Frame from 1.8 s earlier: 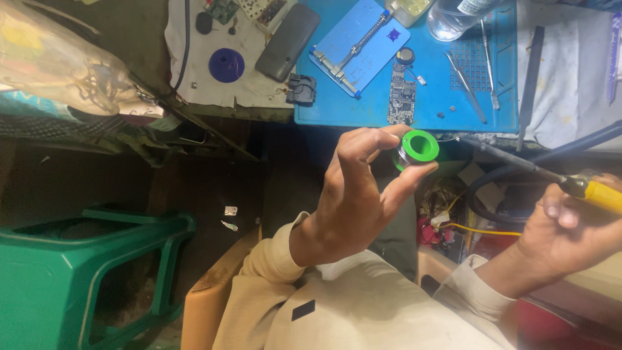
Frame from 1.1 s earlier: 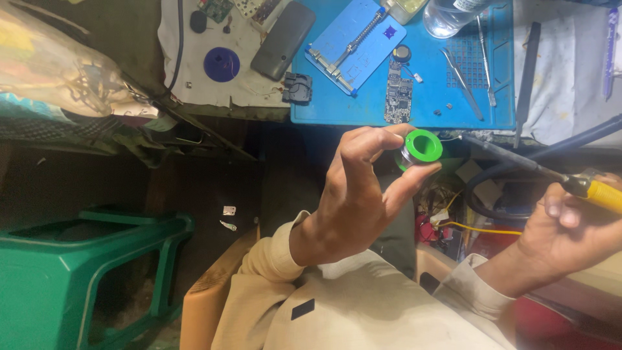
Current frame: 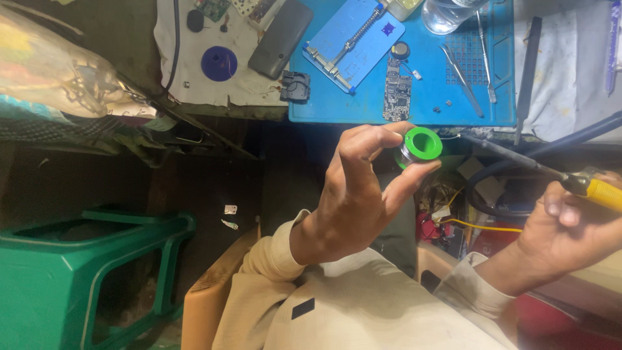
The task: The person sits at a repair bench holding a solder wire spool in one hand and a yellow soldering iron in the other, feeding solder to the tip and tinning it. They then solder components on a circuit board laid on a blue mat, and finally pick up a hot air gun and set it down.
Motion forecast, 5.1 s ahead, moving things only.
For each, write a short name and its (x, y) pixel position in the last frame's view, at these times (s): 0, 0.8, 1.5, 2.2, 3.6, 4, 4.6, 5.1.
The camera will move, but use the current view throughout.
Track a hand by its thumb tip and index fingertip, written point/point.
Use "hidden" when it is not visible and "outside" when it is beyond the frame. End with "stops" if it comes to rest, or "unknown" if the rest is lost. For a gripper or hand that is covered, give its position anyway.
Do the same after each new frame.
green solder wire spool: (420, 148) (419, 145) (360, 125) (344, 95) stops
yellow soldering iron: (589, 190) (589, 189) (588, 196) (515, 198) (477, 211) (474, 208) (474, 204) (490, 202)
left hand: (433, 171)/(392, 139) (432, 167)/(391, 136) (363, 135)/(333, 113) (353, 120)/(346, 95) (381, 138)/(393, 120) stops
right hand: outside/(597, 199) outside/(599, 199) (621, 213)/(593, 205) (522, 210)/(524, 197) (467, 220)/(481, 198) (462, 214)/(477, 193) (461, 207)/(475, 186) (486, 202)/(496, 191)

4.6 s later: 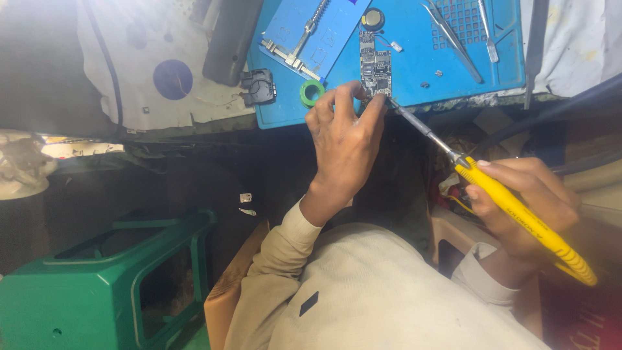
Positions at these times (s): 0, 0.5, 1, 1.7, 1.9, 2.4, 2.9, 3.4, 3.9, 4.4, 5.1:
yellow soldering iron: (484, 182) (503, 177) (491, 182) (483, 182) (482, 181) (493, 179) (486, 176) (493, 175) (485, 174) (499, 176) (484, 178)
left hand: (378, 113)/(382, 94) (376, 114)/(380, 98) (374, 115)/(376, 99) (374, 114)/(373, 99) (374, 113)/(373, 98) (372, 113)/(374, 100) (370, 115)/(374, 100) (369, 115)/(373, 102) (370, 112)/(371, 103) (368, 115)/(372, 103) (366, 118)/(372, 103)
right hand: (469, 186)/(483, 162) (498, 179)/(510, 163) (482, 182)/(494, 169) (471, 182)/(486, 163) (470, 187)/(485, 161) (483, 185)/(497, 167) (471, 177)/(485, 159) (484, 178)/(496, 162) (475, 178)/(486, 160) (486, 180)/(504, 163) (472, 180)/(485, 161)

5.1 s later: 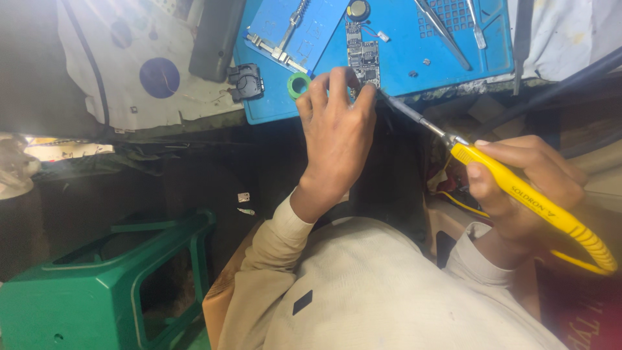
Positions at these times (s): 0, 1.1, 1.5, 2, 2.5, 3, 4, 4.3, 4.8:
yellow soldering iron: (484, 164) (481, 160) (481, 159) (478, 160) (479, 157) (481, 162) (514, 142) (519, 154) (513, 145)
left hand: (363, 108)/(368, 93) (363, 111)/(367, 92) (369, 103)/(368, 92) (361, 107)/(369, 96) (364, 102)/(369, 90) (340, 140)/(337, 127) (360, 135)/(361, 116) (370, 100)/(372, 80) (369, 103)/(368, 85)
right hand: (472, 166)/(486, 147) (467, 160)/(480, 143) (468, 160)/(481, 143) (463, 164)/(474, 143) (464, 154)/(473, 137) (460, 154)/(472, 144) (512, 155)/(528, 137) (517, 164)/(535, 151) (512, 156)/(531, 143)

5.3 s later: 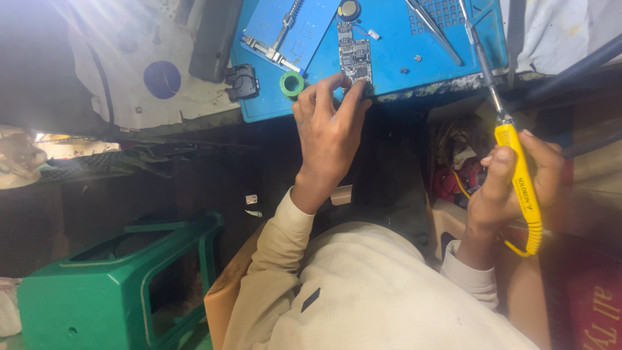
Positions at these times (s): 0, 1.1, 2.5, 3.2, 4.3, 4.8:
yellow soldering iron: (506, 140) (503, 138) (500, 139) (482, 152) (457, 188) (454, 183)
small black electronic component: hidden hidden (323, 104) (309, 132) (280, 141) (282, 138)
left hand: (365, 103)/(362, 80) (368, 108)/(361, 93) (310, 108)/(331, 104) (298, 138)/(313, 132) (276, 150)/(282, 142) (279, 147)/(284, 138)
right hand: (504, 152)/(522, 140) (500, 152)/(516, 139) (498, 154)/(515, 140) (475, 160)/(496, 149) (456, 204)/(460, 185) (454, 198)/(459, 173)

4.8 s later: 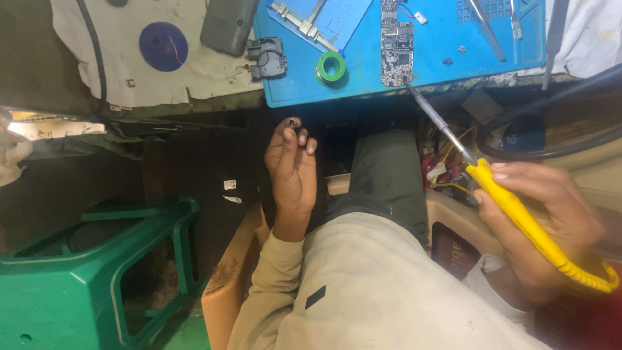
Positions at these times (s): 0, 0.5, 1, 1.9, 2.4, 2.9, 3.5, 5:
yellow soldering iron: (489, 184) (497, 182) (528, 161) (561, 151) (547, 158) (526, 156) (522, 158) (520, 154)
small black electronic component: (292, 124) (291, 124) (291, 125) (376, 139) (395, 91) (393, 86) (395, 83) (394, 81)
left hand: (288, 134)/(293, 124) (285, 133)/(292, 124) (287, 134)/(292, 126) (372, 149)/(365, 134) (396, 99)/(393, 82) (393, 95)/(392, 79) (394, 92)/(394, 74) (392, 94)/(392, 70)
right hand: (485, 199)/(497, 175) (497, 210)/(491, 184) (520, 179)/(523, 163) (574, 172)/(583, 148) (565, 177)/(567, 156) (540, 177)/(545, 164) (536, 171)/(537, 156) (530, 167)/(535, 160)

